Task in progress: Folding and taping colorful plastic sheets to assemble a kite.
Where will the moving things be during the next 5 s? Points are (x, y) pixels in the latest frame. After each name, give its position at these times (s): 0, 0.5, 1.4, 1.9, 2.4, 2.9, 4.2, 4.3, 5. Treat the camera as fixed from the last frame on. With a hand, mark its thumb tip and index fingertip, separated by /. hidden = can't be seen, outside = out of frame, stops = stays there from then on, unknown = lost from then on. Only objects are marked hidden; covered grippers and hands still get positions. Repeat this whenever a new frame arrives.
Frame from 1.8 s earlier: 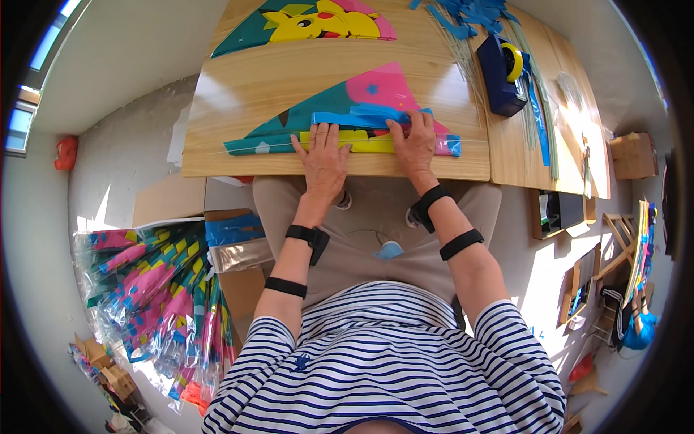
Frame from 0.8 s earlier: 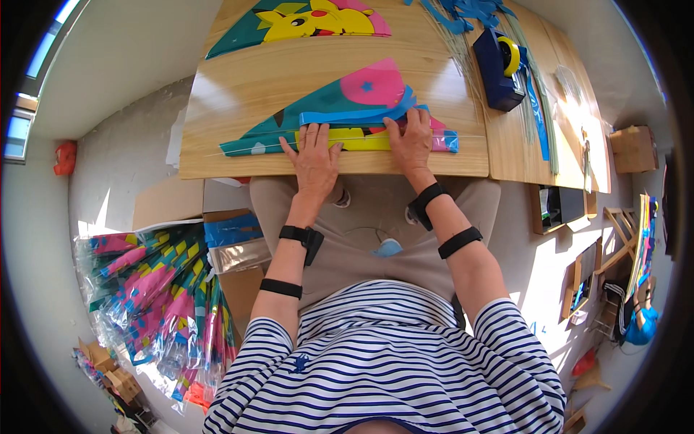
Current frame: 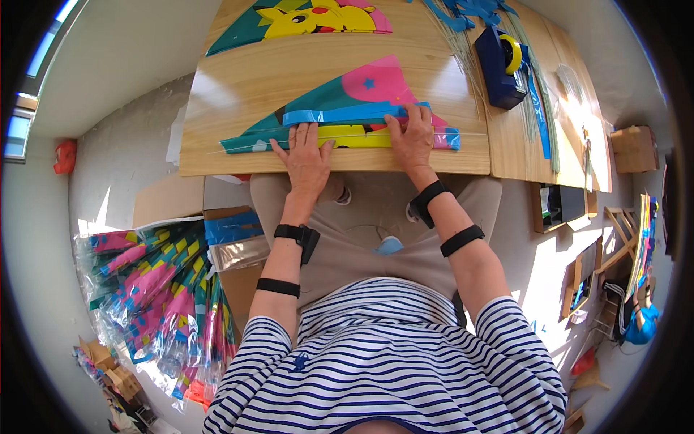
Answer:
right hand: (390, 116)/(404, 107) (399, 117)/(406, 107) (349, 139)/(367, 106) (355, 144)/(374, 110) unknown

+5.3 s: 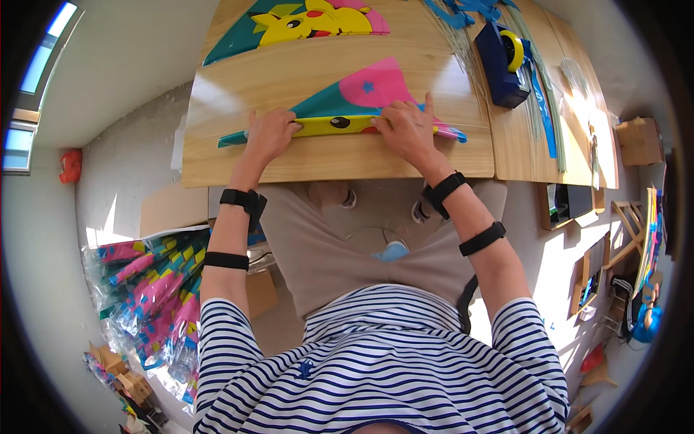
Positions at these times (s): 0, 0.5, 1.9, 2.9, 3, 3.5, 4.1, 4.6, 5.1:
teal, pink and yellow plastic kite sheet: (345, 114) (345, 112) (351, 129) (343, 128) (343, 127) (342, 125) (352, 127) stops
left hand: (298, 126)/(290, 128) (300, 123)/(290, 126) (345, 172)/(339, 134) (348, 170)/(338, 132) (348, 170)/(337, 130) (268, 154)/(247, 129) (345, 175)/(331, 138) stops
right hand: (376, 122)/(384, 119) (376, 114)/(382, 112) (378, 135)/(384, 129) (365, 167)/(373, 125) (366, 166)/(374, 123) (366, 165)/(373, 123) (360, 166)/(371, 123) (373, 171)/(384, 128) (399, 160)/(418, 121)

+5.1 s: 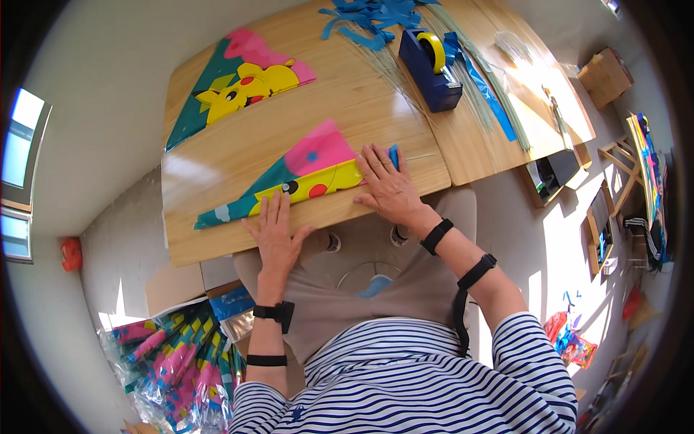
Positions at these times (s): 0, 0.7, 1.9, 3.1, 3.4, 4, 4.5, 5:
right hand: (356, 199)/(362, 156) (393, 150)/(392, 145) (374, 191)/(382, 150) (450, 74)/(453, 81) (454, 91)/(454, 96) (456, 99)/(452, 105) (456, 115)/(455, 119) (311, 171)/(315, 176)

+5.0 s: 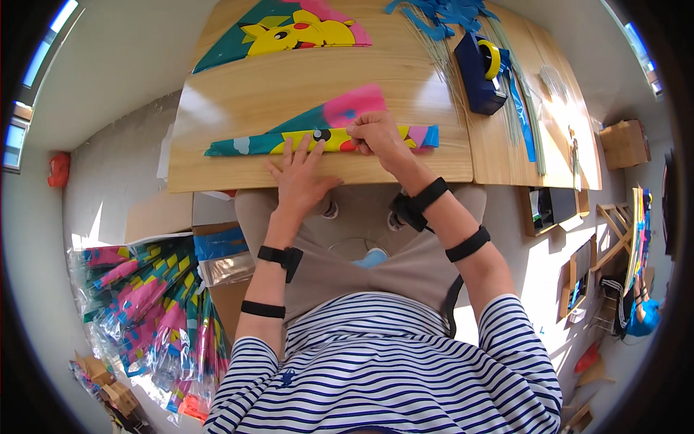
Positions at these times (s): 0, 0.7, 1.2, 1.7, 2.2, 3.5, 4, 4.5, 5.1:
right hand: (346, 127)/(349, 133) (503, 105)/(501, 108) (491, 99)/(490, 104) (491, 92)/(490, 103) (491, 95)/(493, 108) (494, 89)/(494, 100) (497, 91)/(497, 100) (497, 93)/(490, 104) (509, 118)/(493, 120)

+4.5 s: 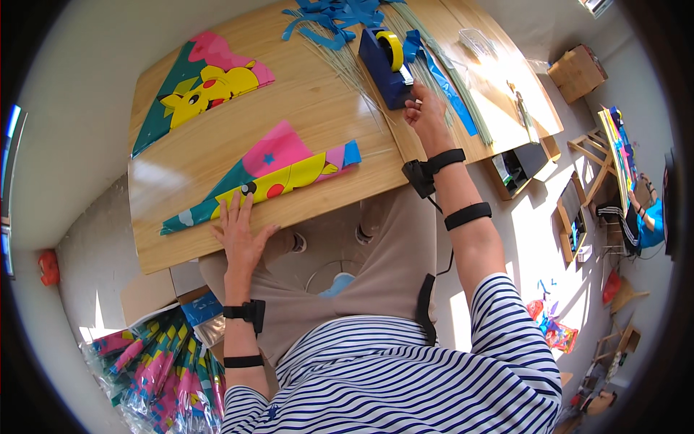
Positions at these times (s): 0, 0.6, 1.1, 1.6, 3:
teal, pink and yellow plastic kite sheet: (271, 176) (271, 176) (259, 180) stops
right hand: (415, 79)/(411, 92) (437, 98)/(421, 107) (283, 216)/(280, 177) (285, 213)/(284, 176) (293, 167)/(308, 150)

